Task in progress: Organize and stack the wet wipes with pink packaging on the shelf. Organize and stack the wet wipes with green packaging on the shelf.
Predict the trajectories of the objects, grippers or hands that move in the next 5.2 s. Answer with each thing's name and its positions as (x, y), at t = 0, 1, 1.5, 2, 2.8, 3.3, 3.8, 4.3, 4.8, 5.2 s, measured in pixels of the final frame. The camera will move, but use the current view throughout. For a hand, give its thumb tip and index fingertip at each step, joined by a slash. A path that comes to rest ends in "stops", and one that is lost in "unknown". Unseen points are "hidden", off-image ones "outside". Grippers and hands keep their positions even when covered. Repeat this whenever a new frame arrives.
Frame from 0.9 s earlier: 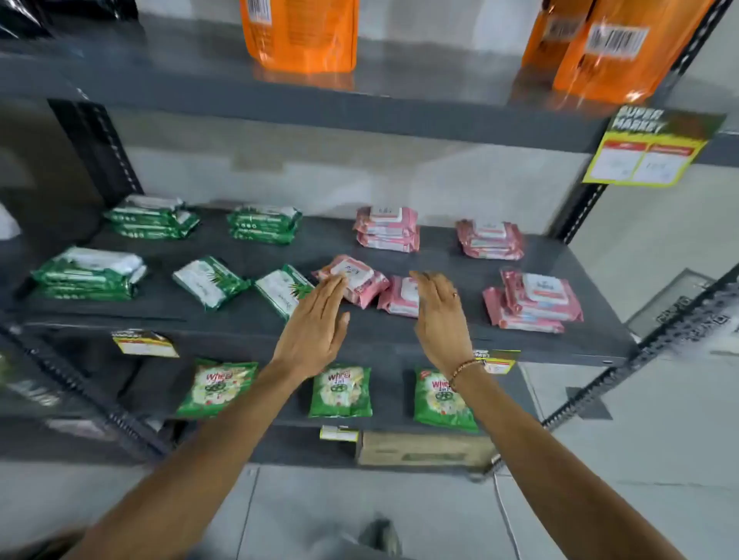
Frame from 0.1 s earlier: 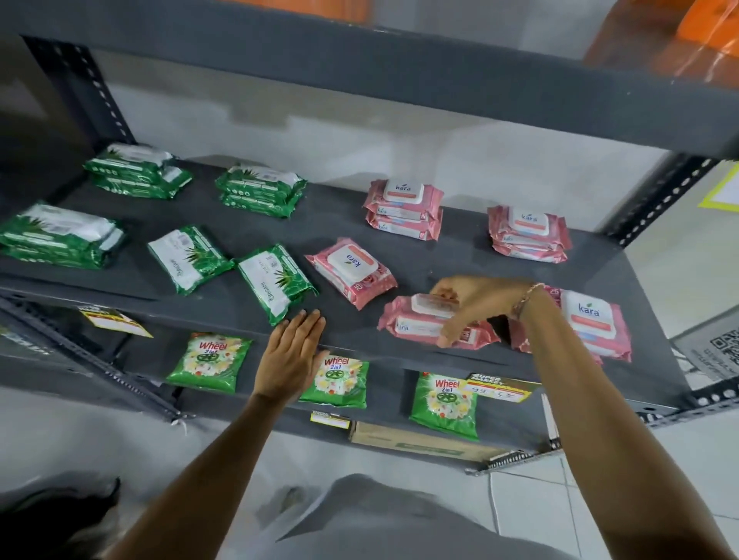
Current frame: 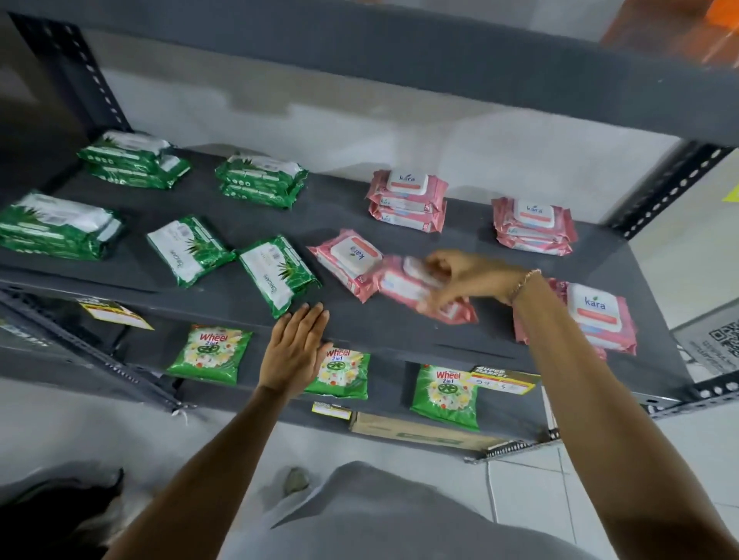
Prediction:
pink Kara wet wipes pack: (423, 289) (362, 242) (401, 264) (402, 265) (413, 279) stops
pink Kara wet wipes pack: (349, 262) (333, 256) (403, 292) (401, 297) (407, 312) stops
green and white wet wipes pack: (277, 274) (277, 274) (277, 274) (277, 274) (277, 274) (277, 274) (266, 267) (283, 277) (168, 236) (174, 238)
green and white wet wipes pack: (191, 251) (191, 251) (191, 251) (191, 251) (191, 251) (191, 251) (191, 251) (191, 251) (191, 251) (171, 246)
left hand: (327, 334)/(319, 314) (375, 253)/(346, 264) (381, 248)/(337, 238) (388, 255)/(383, 275) (397, 270)/(394, 287) (368, 242)/(351, 243) (151, 300)/(151, 281) (153, 302)/(155, 287) (151, 302)/(153, 281) (151, 242)/(167, 267)
right hand: (420, 312)/(416, 279) (369, 242)/(374, 255) (414, 248)/(448, 253) (420, 260)/(428, 280) (434, 270)/(436, 296) (454, 247)/(457, 285) (262, 276)/(278, 255) (256, 276)/(296, 251) (149, 255)/(183, 213) (185, 226)/(226, 225)

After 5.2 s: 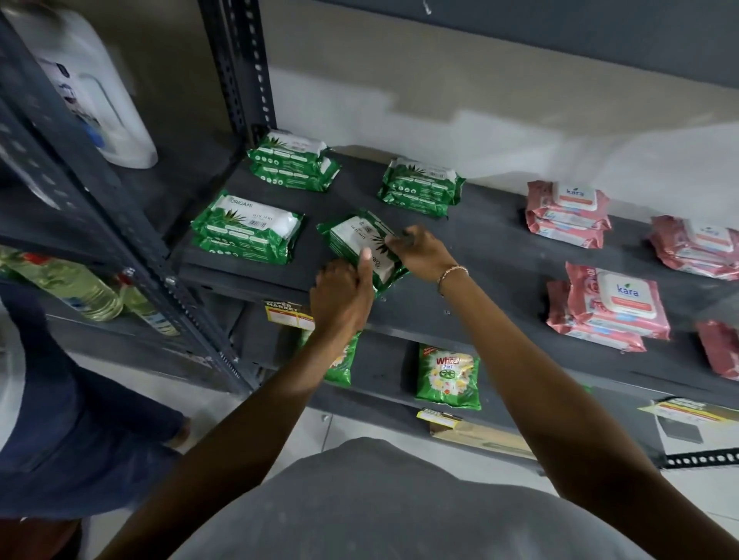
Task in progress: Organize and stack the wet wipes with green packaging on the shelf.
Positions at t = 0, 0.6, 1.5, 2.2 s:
green and white wet wipes pack: (367, 246) (381, 245) (410, 259) (419, 264)
green and white wet wipes pack: (343, 251) (394, 271) (404, 288) (414, 293)
left hand: (366, 251)/(353, 273) (368, 253)/(355, 279) (392, 233)/(362, 257) (442, 213)/(426, 214)
right hand: (385, 235)/(406, 233) (405, 212)/(414, 231) (432, 262)/(436, 281) (607, 257)/(597, 255)

